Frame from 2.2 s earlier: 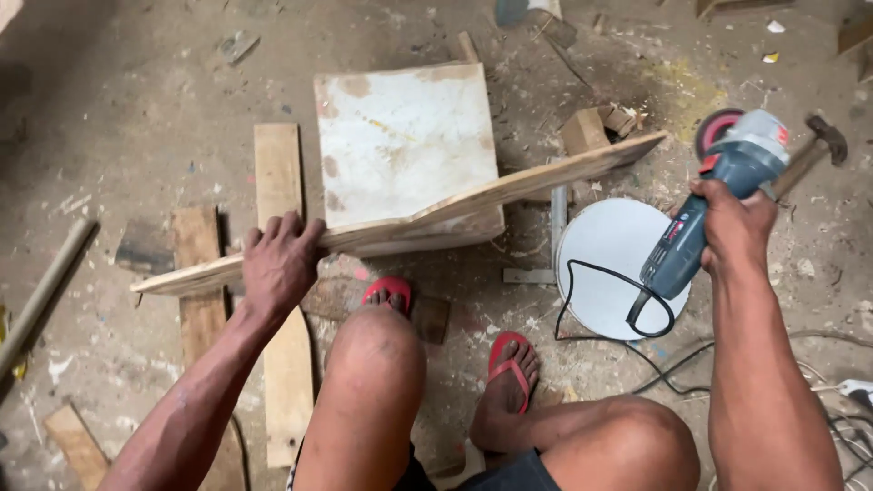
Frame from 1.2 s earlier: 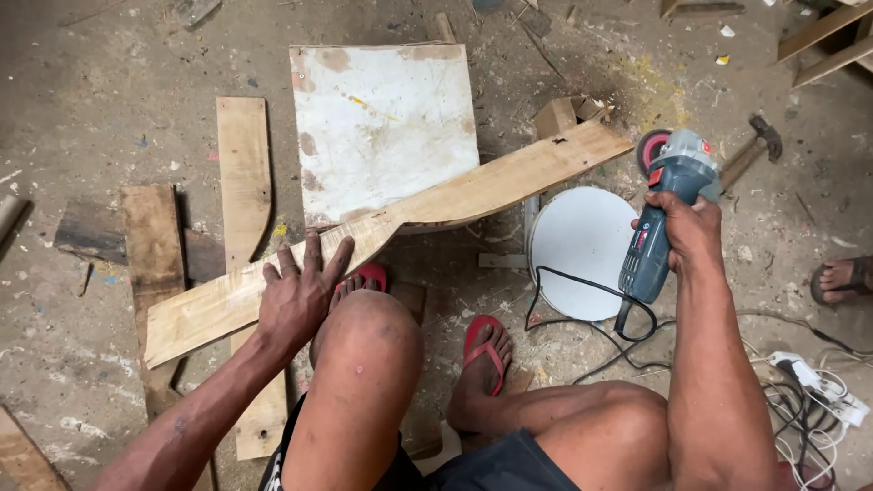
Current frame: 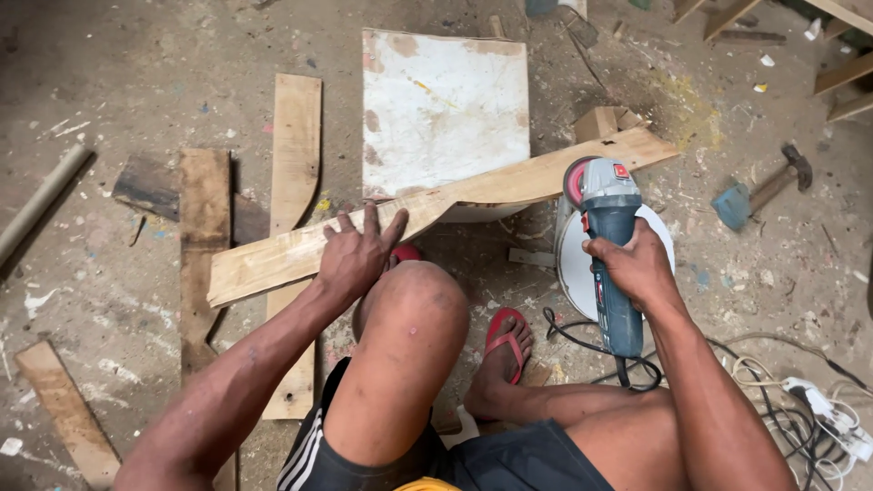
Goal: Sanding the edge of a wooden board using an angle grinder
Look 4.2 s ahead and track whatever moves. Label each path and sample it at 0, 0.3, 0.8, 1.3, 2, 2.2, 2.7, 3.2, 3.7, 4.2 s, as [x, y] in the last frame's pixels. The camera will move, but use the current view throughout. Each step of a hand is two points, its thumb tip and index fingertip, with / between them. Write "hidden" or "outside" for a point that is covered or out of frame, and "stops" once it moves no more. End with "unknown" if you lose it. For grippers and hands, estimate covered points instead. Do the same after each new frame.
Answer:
notched wooden board: [443, 198] [446, 198] [441, 199] [441, 195] [458, 193] [451, 193] [446, 193] [452, 187] [432, 199] [395, 205]
blue angle grinder: [611, 245] [573, 250] [509, 242] [540, 243] [645, 235] [567, 232] [503, 230] [563, 227] [652, 209] [599, 239]
left hand: [390, 253]/[401, 210] [383, 239]/[403, 210] [386, 234]/[405, 209] [385, 237]/[402, 207] [387, 241]/[407, 206] [385, 233]/[402, 214] [385, 235]/[402, 213] [387, 233]/[402, 209] [362, 244]/[383, 212] [291, 267]/[330, 228]
right hand: [596, 247]/[614, 238] [556, 258]/[579, 239] [491, 256]/[519, 225] [517, 255]/[543, 228] [620, 240]/[652, 223] [541, 245]/[577, 213] [491, 246]/[516, 209] [543, 241]/[566, 212] [637, 204]/[646, 197] [581, 260]/[589, 222]

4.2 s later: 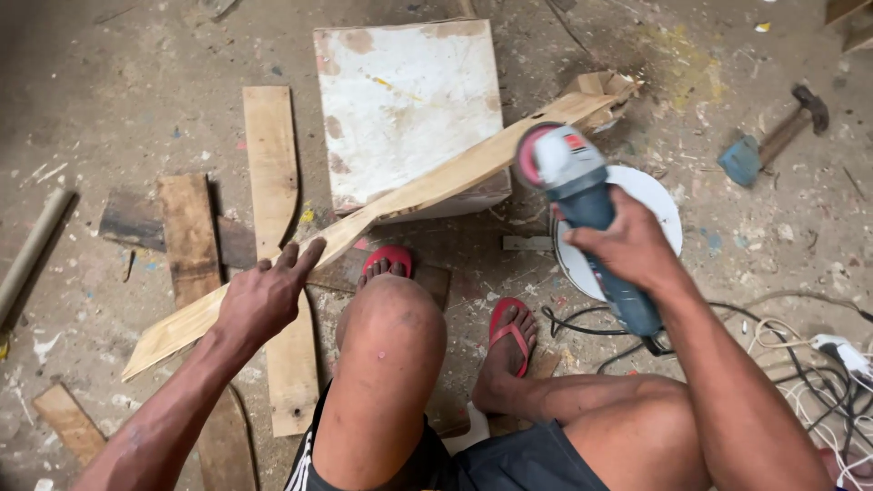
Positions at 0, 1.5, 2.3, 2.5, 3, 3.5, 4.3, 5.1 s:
notched wooden board: [379, 209] [375, 209] [365, 199] [393, 186] [401, 183] [431, 146] outside [421, 156]
blue angle grinder: [593, 218] [680, 181] [634, 161] [576, 185] [684, 260] [753, 301] [767, 311] [726, 285]
left hand: [283, 285]/[317, 241] [269, 272]/[301, 232] [264, 248]/[294, 218] [296, 241]/[327, 212] [364, 212]/[355, 181] [465, 166]/[433, 106] outside [392, 162]/[371, 140]
right hand: [575, 243]/[581, 200] [657, 170]/[675, 166] [612, 165]/[631, 153] [546, 203]/[570, 181] [697, 249]/[679, 218] [799, 283]/[761, 250] [822, 289]/[786, 266] [762, 267]/[731, 244]

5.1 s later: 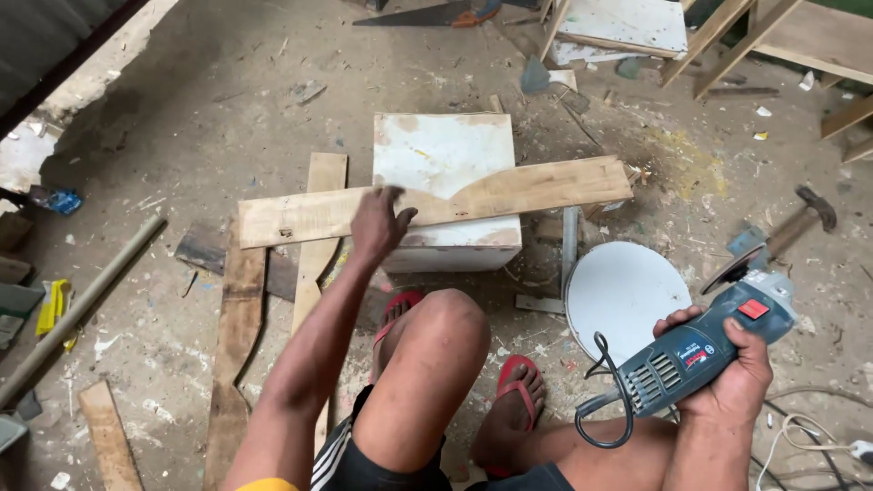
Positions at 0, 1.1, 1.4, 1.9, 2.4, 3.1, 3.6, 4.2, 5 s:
notched wooden board: [439, 210] [441, 217] [455, 218] [442, 212] [437, 211] [436, 219] stops
blue angle grinder: [703, 344] [615, 265] [554, 246] [497, 243] [533, 227] [510, 242] [505, 247] [573, 254] [485, 262]
left hand: [414, 213]/[399, 193] [406, 221]/[402, 208] [409, 216]/[409, 205] [409, 205]/[411, 203] [405, 208]/[405, 205] [414, 225]/[413, 221] [412, 224]/[410, 218] [402, 233]/[410, 216] [414, 239]/[415, 218]
right hand: [733, 327]/[707, 307] [593, 266]/[616, 246] [529, 264]/[559, 240] [483, 254]/[506, 226] [511, 238]/[534, 218] [486, 258]/[517, 238] [485, 258]/[511, 236] [547, 261]/[573, 250] [462, 274]/[495, 251]

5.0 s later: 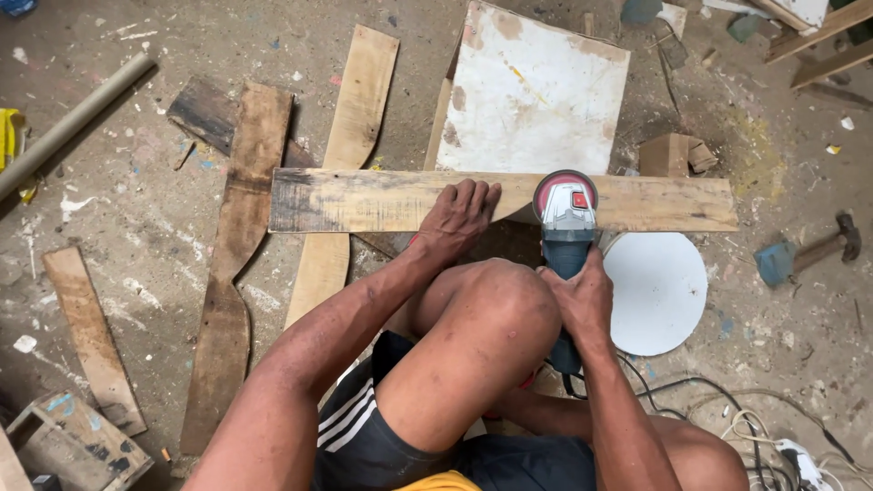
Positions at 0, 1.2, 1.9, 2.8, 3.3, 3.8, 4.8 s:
notched wooden board: [510, 192] [504, 206] [491, 210] [486, 197] [523, 189] [534, 192] [514, 191]
blue angle grinder: [566, 259] [631, 308] [773, 341] [743, 313] [619, 278] [654, 273] [751, 269]
left hand: [483, 205]/[493, 181] [443, 216]/[470, 200] [434, 213]/[462, 194] [463, 203]/[478, 186] [475, 189]/[482, 181] [481, 197]/[484, 187] [477, 192]/[470, 180]
right hand: [538, 267]/[577, 247] [608, 321]/[635, 296] [764, 327]/[771, 324] [710, 314]/[736, 296] [592, 291]/[611, 264] [627, 274]/[645, 261] [739, 260]/[752, 258]

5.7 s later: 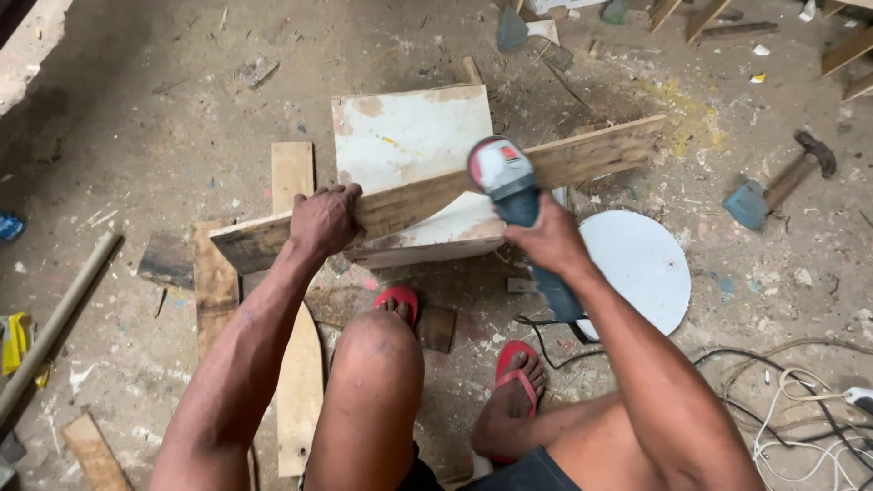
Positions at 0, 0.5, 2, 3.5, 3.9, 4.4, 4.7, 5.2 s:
notched wooden board: [436, 192] [445, 195] [488, 199] [461, 190] [486, 171] [513, 171] [474, 174] [323, 169]
blue angle grinder: [525, 221] [703, 176] [438, 276] [526, 264] [533, 264] [579, 268] [627, 262] [698, 274]
left hand: [352, 225]/[352, 207] [358, 238]/[348, 212] [391, 268]/[390, 241] [344, 240]/[340, 240] [350, 247]/[322, 229] [394, 236]/[409, 196] [447, 247]/[419, 190] [340, 248]/[328, 251]
right hand: [496, 239]/[517, 213] [682, 174]/[694, 168] [404, 302]/[424, 273] [501, 272]/[520, 252] [506, 282]/[531, 257] [559, 280]/[578, 263] [605, 274]/[618, 245] [681, 273]/[696, 257]

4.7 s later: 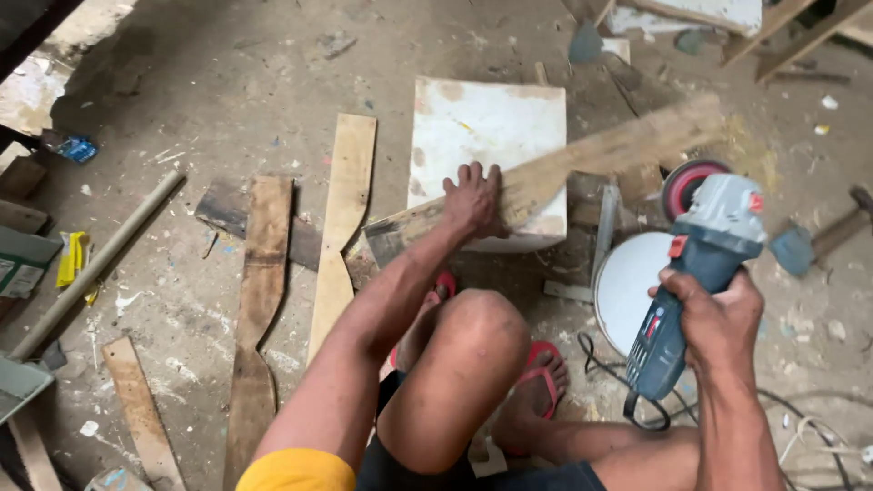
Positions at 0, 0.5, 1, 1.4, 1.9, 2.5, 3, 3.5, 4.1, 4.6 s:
notched wooden board: [548, 170] [416, 132] [419, 137] [431, 128] [400, 228] [398, 239] stops
blue angle grinder: [696, 276] [760, 303] [728, 291] [660, 278] [647, 264] [605, 239] [617, 238] [636, 225] [639, 229] [614, 227]
left hand: [504, 234]/[491, 175] [414, 207]/[397, 209] [478, 180]/[458, 193] [514, 207]/[530, 177] [525, 240]/[521, 188] [525, 243]/[517, 200] stops
right hand: [672, 282]/[689, 259] [745, 298]/[761, 288] [704, 293]/[724, 274] [631, 281]/[658, 272] [618, 260]/[646, 257] [578, 233]/[600, 233] [595, 232]/[615, 235] [613, 215]/[626, 221] [619, 219]/[637, 223] [592, 223]/[606, 226]

